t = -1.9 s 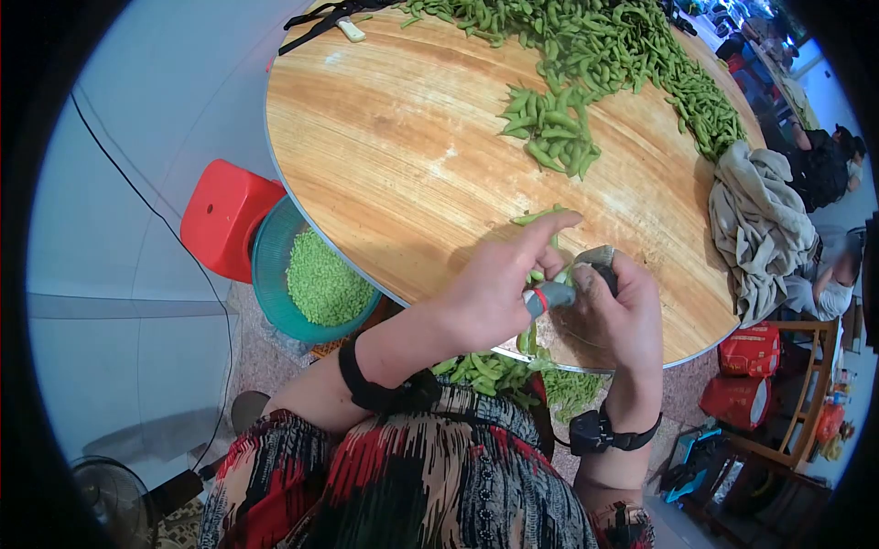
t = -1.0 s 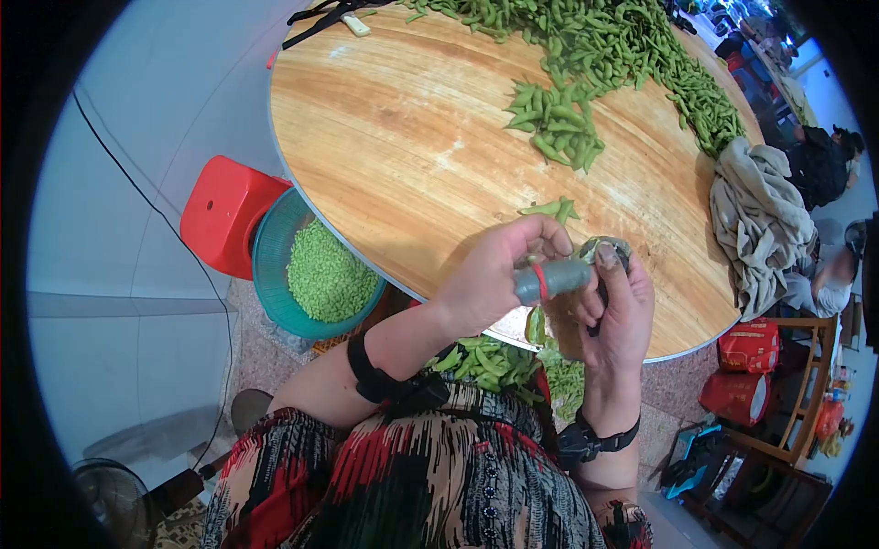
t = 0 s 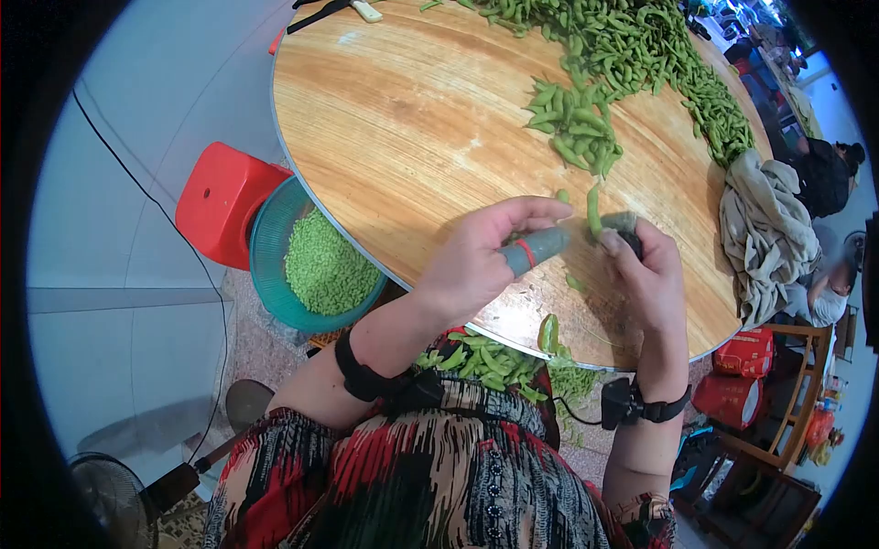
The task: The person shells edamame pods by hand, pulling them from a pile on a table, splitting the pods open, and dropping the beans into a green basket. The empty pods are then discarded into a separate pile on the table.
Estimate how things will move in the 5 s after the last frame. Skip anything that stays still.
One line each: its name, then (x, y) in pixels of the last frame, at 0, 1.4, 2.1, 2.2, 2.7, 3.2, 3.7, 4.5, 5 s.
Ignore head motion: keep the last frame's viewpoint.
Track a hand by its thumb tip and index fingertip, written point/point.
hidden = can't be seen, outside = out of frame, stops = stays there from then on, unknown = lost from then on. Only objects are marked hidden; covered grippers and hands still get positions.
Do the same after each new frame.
green edamame pod: hidden (590, 246) (601, 248) (603, 248) (614, 263) (580, 329) (568, 315) hidden hidden
plump green edamame pod: (562, 198) (562, 198) (562, 198) (562, 198) (562, 198) (562, 198) (562, 198) (593, 249) (606, 316)
left hand: (554, 238)/(560, 223) (593, 286)/(594, 267) (586, 274)/(602, 248) (586, 263)/(605, 241) (583, 265)/(596, 252) (595, 300)/(600, 295) (582, 291)/(584, 285) (579, 287)/(586, 268) (591, 280)/(592, 279)
right hand: (600, 239)/(601, 235) (598, 285)/(588, 291) (608, 261)/(605, 254) (609, 260)/(607, 254) (630, 260)/(626, 258) (598, 313)/(583, 320) (589, 294)/(574, 303) (602, 270)/(599, 263) (618, 299)/(595, 325)

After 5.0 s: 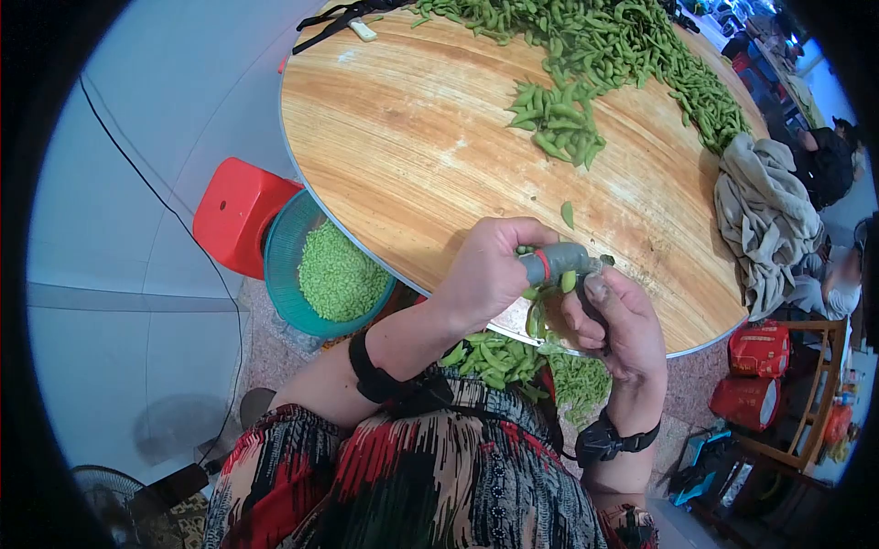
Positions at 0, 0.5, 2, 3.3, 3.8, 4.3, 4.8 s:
plump green edamame pod: (567, 280) (578, 296) hidden hidden hidden hidden hidden
short green edamame pod: (567, 214) (567, 214) (567, 214) (549, 253) (563, 278) hidden hidden
left hand: (567, 258)/(569, 258) (571, 265)/(587, 271) (594, 312)/(598, 298) (540, 241)/(547, 234) (553, 261)/(559, 261) (562, 263)/(559, 255) (526, 217)/(532, 202)
right hand: (596, 276)/(574, 303) (593, 290)/(557, 272) (685, 280)/(664, 269) (570, 260)/(551, 292) (580, 273)/(555, 284) (567, 266)/(555, 276) (599, 98)/(609, 106)

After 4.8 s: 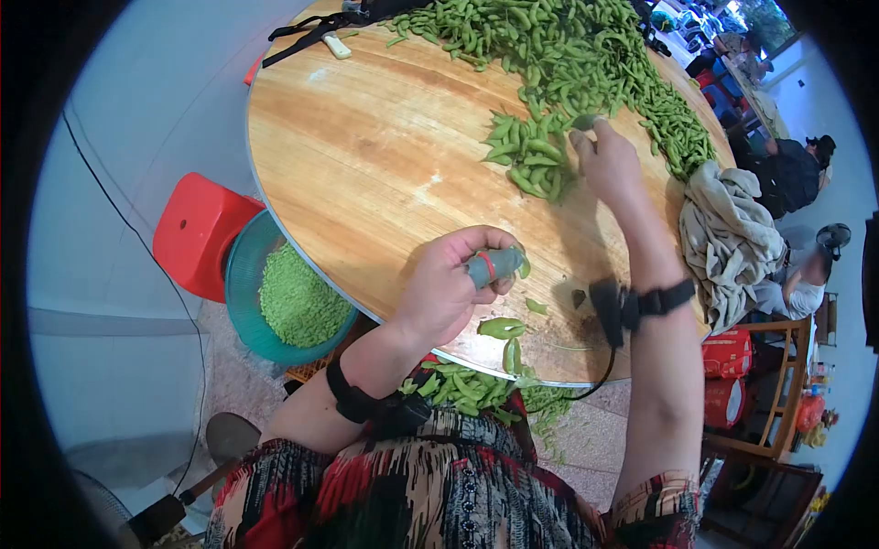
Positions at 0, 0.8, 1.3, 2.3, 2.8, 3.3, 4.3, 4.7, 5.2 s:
green edamame pod: hidden (537, 288) (540, 311) (553, 278) (541, 331) (526, 386) hidden hidden hidden
small green edamame pod: hidden hidden (553, 261) (553, 261) (553, 261) (553, 261) (534, 317) hidden hidden
left hand: (508, 263)/(514, 247) (523, 308)/(532, 296) (528, 301)/(532, 288) (539, 299)/(549, 264) (533, 320)/(554, 253) (440, 295)/(452, 275) (530, 307)/(531, 309) (553, 326)/(555, 321) (543, 326)/(552, 312)
right hand: (577, 135)/(586, 142) (554, 293)/(562, 280) (565, 318)/(543, 336) (567, 301)/(550, 295) (554, 298)/(562, 276) (539, 351)/(530, 335) (570, 321)/(541, 338) (564, 324)/(547, 333) (550, 325)/(534, 332)

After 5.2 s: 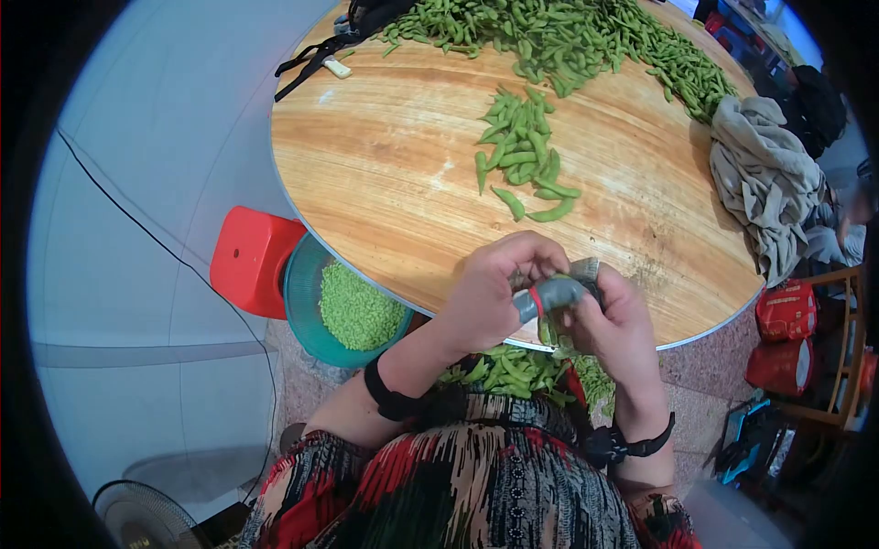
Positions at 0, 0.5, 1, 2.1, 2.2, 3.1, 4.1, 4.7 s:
curved green edamame pod: (551, 211) (552, 209) (535, 269) hidden hidden hidden hidden hidden
green edamame pod: (510, 203) (510, 203) (510, 203) (559, 227) (558, 224) hidden hidden hidden
left hand: (561, 289)/(568, 273) (529, 308)/(552, 294) (528, 242)/(538, 242) (573, 234)/(568, 214) (561, 220)/(564, 207) (500, 191)/(522, 176) (528, 216)/(550, 209) (523, 245)/(530, 226)
right hand: (570, 287)/(557, 297) (567, 241)/(575, 231) (562, 267)/(543, 293) (586, 241)/(580, 252) (578, 237)/(575, 246) (534, 227)/(544, 216) (538, 278)/(547, 264) (534, 273)/(557, 264)

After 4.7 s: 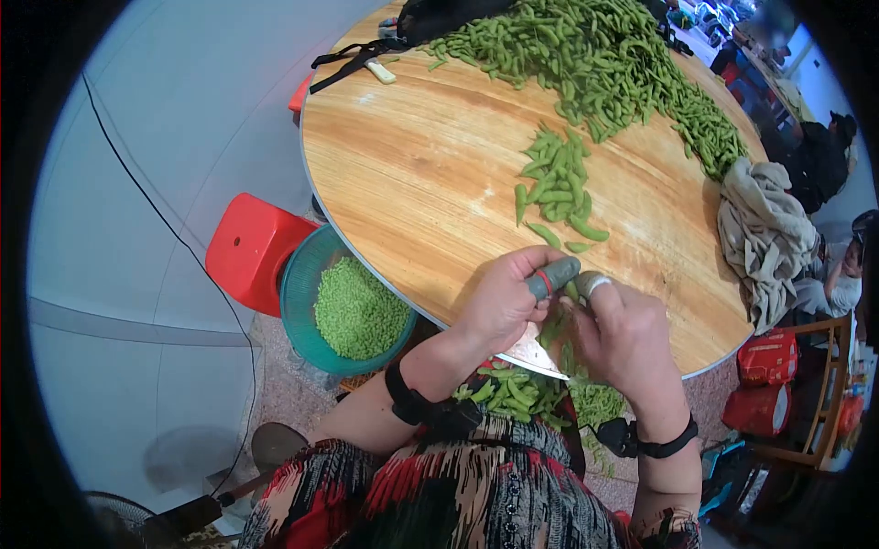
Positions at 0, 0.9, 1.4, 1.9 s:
long green edamame pod: (588, 229) (588, 229) (578, 293) (576, 307)
left hand: (562, 280)/(571, 263) (529, 251)/(541, 242) (578, 262)/(589, 260) (581, 278)/(570, 274)
right hand: (574, 307)/(595, 301) (578, 347)/(571, 331) (595, 278)/(589, 291) (595, 307)/(582, 320)

